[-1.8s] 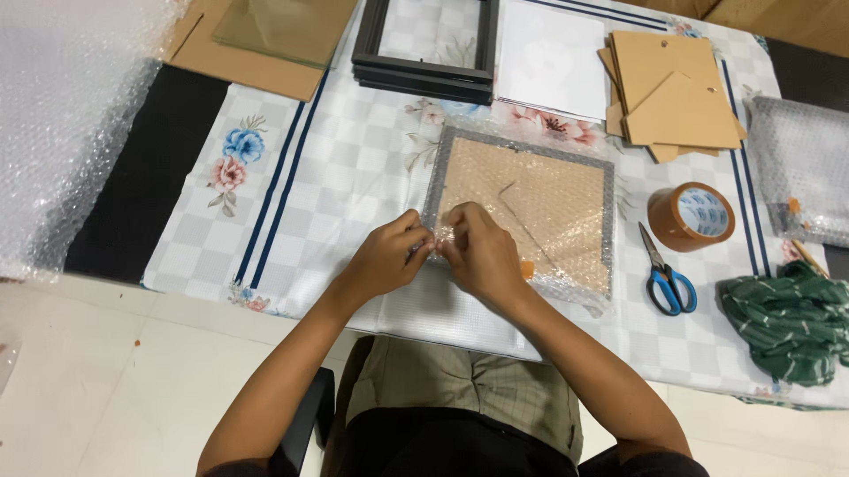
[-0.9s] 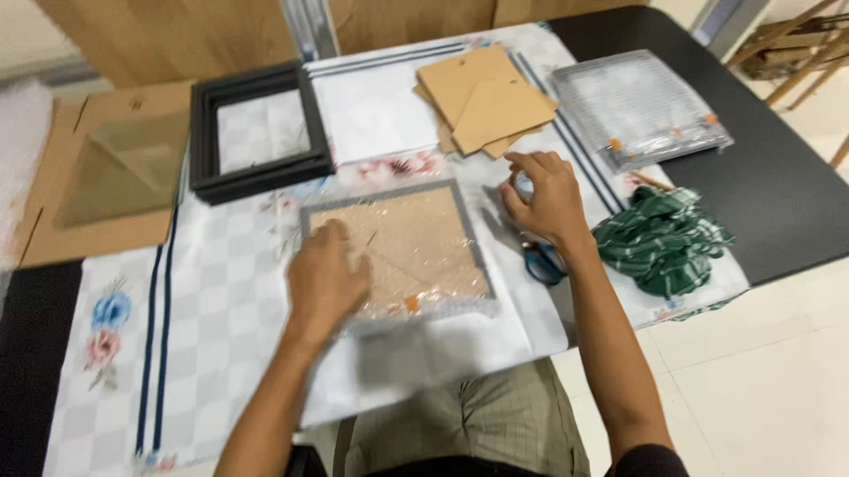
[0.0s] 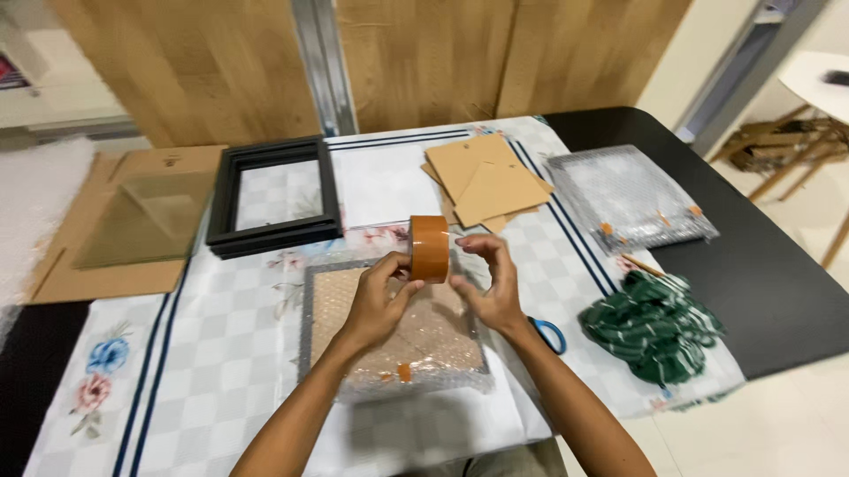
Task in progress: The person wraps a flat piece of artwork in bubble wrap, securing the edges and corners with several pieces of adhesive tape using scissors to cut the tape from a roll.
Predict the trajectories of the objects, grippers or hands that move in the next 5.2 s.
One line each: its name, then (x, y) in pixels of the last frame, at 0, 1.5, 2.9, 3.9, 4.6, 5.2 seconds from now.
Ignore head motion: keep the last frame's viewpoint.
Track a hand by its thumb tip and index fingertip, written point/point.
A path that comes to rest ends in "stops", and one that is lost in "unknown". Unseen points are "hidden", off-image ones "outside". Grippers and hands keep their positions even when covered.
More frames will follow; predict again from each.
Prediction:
roll of brown packing tape: (428, 248) (388, 277) (494, 296) (501, 300) stops
blue-handled scissors: (541, 330) (541, 330) (541, 330) (563, 301) (552, 293) (551, 292)
left hand: (421, 282)/(422, 268) (396, 279)/(398, 272) (485, 268)/(488, 272) (493, 295)/(496, 280) (495, 310)/(496, 281) (498, 312)/(495, 282)
right hand: (448, 277)/(468, 243) (408, 270)/(409, 273) (536, 300)/(543, 297) (580, 323)/(570, 288) (565, 307)/(551, 287) (566, 306)/(553, 280)

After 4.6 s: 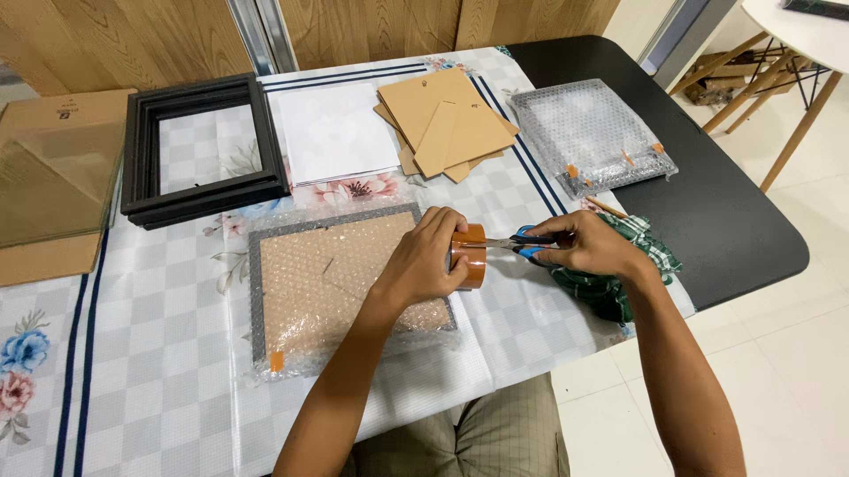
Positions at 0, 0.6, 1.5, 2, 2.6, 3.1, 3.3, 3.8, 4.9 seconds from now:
blue-handled scissors: (520, 244) (519, 244) (514, 243) (515, 244) (512, 244) (512, 243) (511, 242) (510, 239) (498, 273)
small piece of brown tape: hidden hidden hidden hidden hidden hidden hidden (472, 229) (446, 222)
left hand: (462, 267)/(461, 236) (465, 269)/(461, 238) (460, 233)/(468, 231) (463, 235)/(463, 235) (463, 230)/(463, 235) (464, 229)/(463, 233) (463, 230)/(462, 233) (463, 225)/(463, 230) (436, 227)/(438, 224)
right hand: (533, 258)/(519, 239) (535, 258)/(521, 231) (531, 261)/(517, 236) (531, 261)/(516, 233) (526, 261)/(511, 231) (525, 260)/(511, 231) (523, 257)/(510, 231) (525, 246)/(513, 226) (466, 287)/(492, 271)

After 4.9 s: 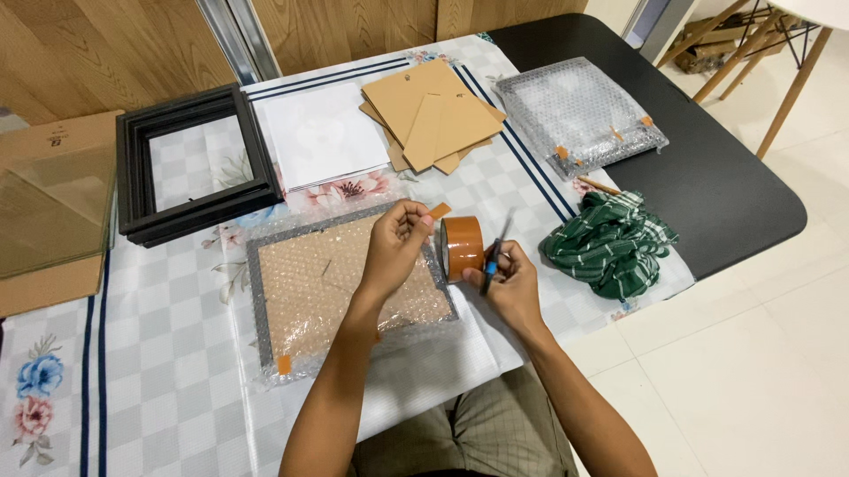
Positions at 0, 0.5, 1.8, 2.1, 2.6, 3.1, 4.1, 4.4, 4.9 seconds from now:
roll of brown packing tape: (462, 248) (506, 242) stops
blue-handled scissors: (494, 258) (493, 262) (515, 300) (506, 291) (500, 284) stops
small piece of brown tape: (438, 212) (462, 236) (474, 252) stops
left hand: (428, 218)/(430, 215) (454, 246)/(455, 241) (467, 247)/(468, 256) stops
right hand: (463, 274)/(488, 256) (508, 275)/(507, 248) (512, 305)/(511, 332) (501, 297)/(502, 326) (492, 293)/(497, 319) (493, 294)/(501, 318) stops

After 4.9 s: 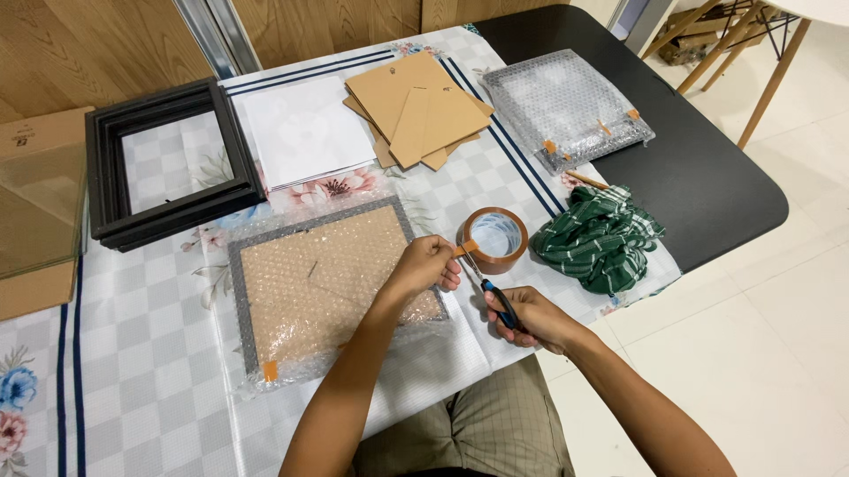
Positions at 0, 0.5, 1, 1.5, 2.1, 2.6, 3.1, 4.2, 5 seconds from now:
blue-handled scissors: (487, 285) (492, 292) (471, 309) stops
small piece of brown tape: (459, 250) (458, 254) (428, 287) (394, 286) (454, 294) (455, 299) (446, 293) (446, 278) (428, 303)
left hand: (452, 249)/(457, 253) (443, 244)/(452, 262) (419, 278)/(429, 290) (347, 285)/(356, 293) (429, 332)/(423, 317) (458, 295)/(458, 296) (447, 300)/(450, 300) (420, 321)/(419, 311) (419, 311)/(414, 315)
right hand: (482, 293)/(490, 318) (501, 311)/(511, 295) (438, 303)/(425, 300) (390, 291)/(391, 294) (453, 297)/(456, 297) (460, 307)/(461, 319) (450, 300)/(446, 294) (450, 309)/(455, 275) (427, 310)/(430, 302)

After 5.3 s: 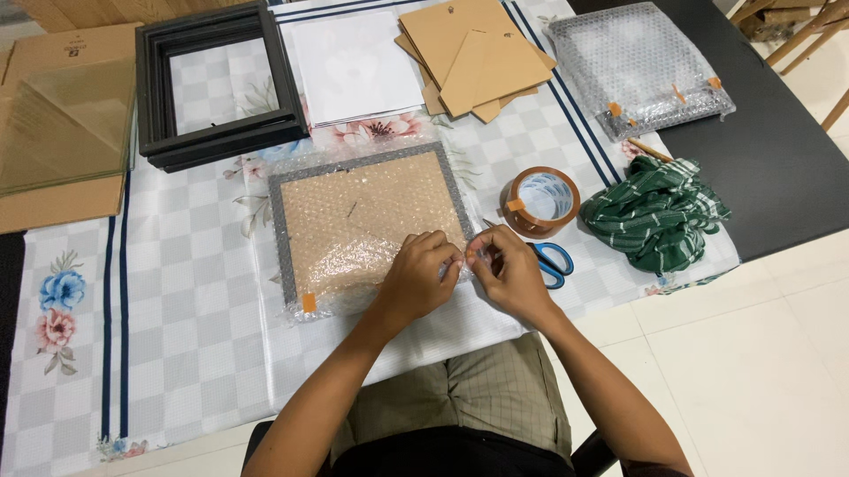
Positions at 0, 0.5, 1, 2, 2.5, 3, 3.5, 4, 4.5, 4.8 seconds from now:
bubble-wrapped picture frame with brown backing: (369, 225) (369, 225) (369, 225) (369, 225) (383, 226) (379, 231) (382, 233) (373, 239) (338, 254) (335, 254)
small piece of brown tape: (515, 205) (515, 205) (515, 205) (499, 205) (430, 137) (409, 157) (360, 103) hidden hidden hidden
left hand: (458, 263)/(457, 267) (457, 264)/(457, 266) (477, 255)/(467, 253) (495, 204)/(498, 209) (354, 171)/(353, 165) (350, 156)/(351, 151) (354, 161)/(355, 157) (341, 167)/(344, 163) (257, 205)/(265, 197) (239, 229)/(234, 217)
right hand: (468, 258)/(474, 250) (473, 266)/(471, 261) (511, 246)/(515, 240) (499, 210)/(504, 197) (424, 156)/(429, 138) (413, 188)/(406, 156) (371, 138)/(359, 106) (375, 169)/(367, 115) (384, 302)/(401, 249) (403, 277)/(438, 223)

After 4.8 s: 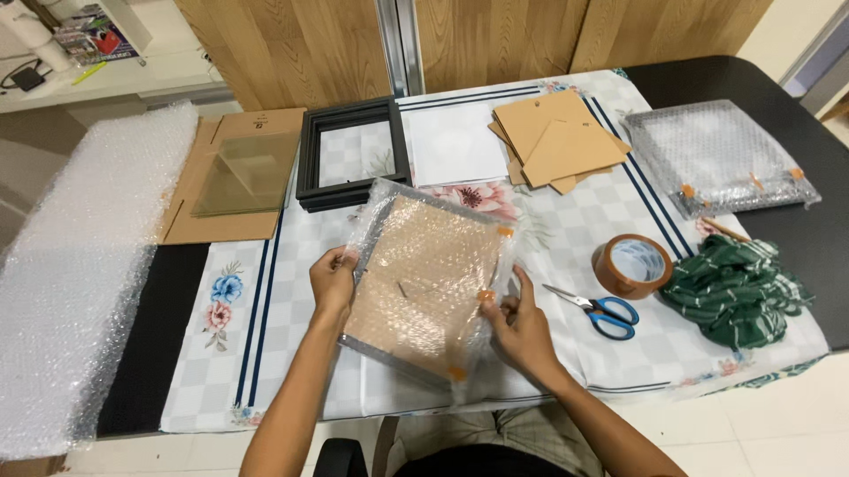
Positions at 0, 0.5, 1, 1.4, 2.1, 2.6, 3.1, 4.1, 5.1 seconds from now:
bubble-wrapped picture frame with brown backing: (424, 285) (473, 260) (472, 258) (467, 246) (473, 244) (475, 245) (477, 243) stops
small piece of brown tape: hidden hidden hidden hidden (579, 244) (513, 274) (512, 252) (488, 282) (486, 277)
left hand: (355, 256)/(353, 246) (406, 270)/(399, 261) (436, 326)/(454, 297) (482, 290)/(478, 292) (483, 292)/(483, 298) (489, 304)/(486, 308) (500, 304)/(494, 296) (485, 290)/(484, 289) (484, 289)/(479, 275)
right hand: (483, 304)/(516, 266) (512, 241)/(570, 185) (491, 216)/(492, 149) (465, 208)/(447, 155) (588, 274)/(584, 248) (510, 304)/(509, 275) (504, 297)/(511, 251) (500, 289)/(502, 286) (495, 288)/(497, 284)

